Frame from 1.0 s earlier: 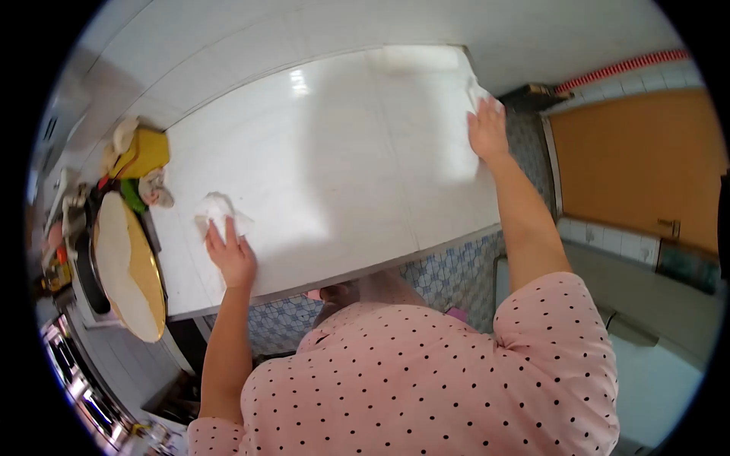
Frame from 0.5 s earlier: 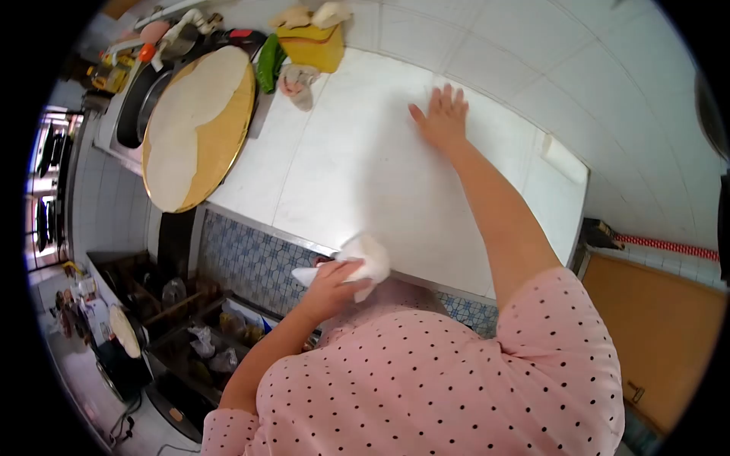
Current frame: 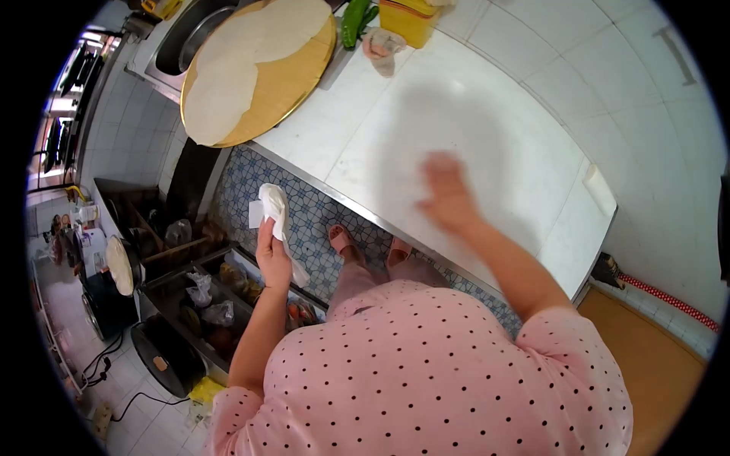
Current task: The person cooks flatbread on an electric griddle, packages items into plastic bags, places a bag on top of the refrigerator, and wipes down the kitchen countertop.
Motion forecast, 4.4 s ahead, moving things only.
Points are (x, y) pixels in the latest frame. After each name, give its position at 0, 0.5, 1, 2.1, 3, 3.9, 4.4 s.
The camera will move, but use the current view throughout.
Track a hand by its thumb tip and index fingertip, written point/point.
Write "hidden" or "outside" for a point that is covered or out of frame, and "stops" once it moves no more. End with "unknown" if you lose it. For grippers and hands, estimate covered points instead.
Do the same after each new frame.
white paper towel: (274, 217) (277, 225) (296, 197) (447, 232) (532, 194) (556, 225) (556, 225)
white paper towel: (440, 163) (304, 112) (436, 114) (581, 338) (575, 229) (574, 193) (574, 193)
left hand: (275, 236)/(274, 217) (279, 251)/(280, 234) (287, 225)/(292, 206) (414, 244)/(436, 254) (515, 217)/(525, 194) (183, 156)/(183, 151) (175, 102)/(184, 101)
right hand: (419, 203)/(426, 163) (288, 151)/(306, 113) (405, 143)/(423, 115) (565, 347)/(578, 339) (559, 236)/(572, 221) (400, 118)/(407, 97) (322, 53)/(311, 52)

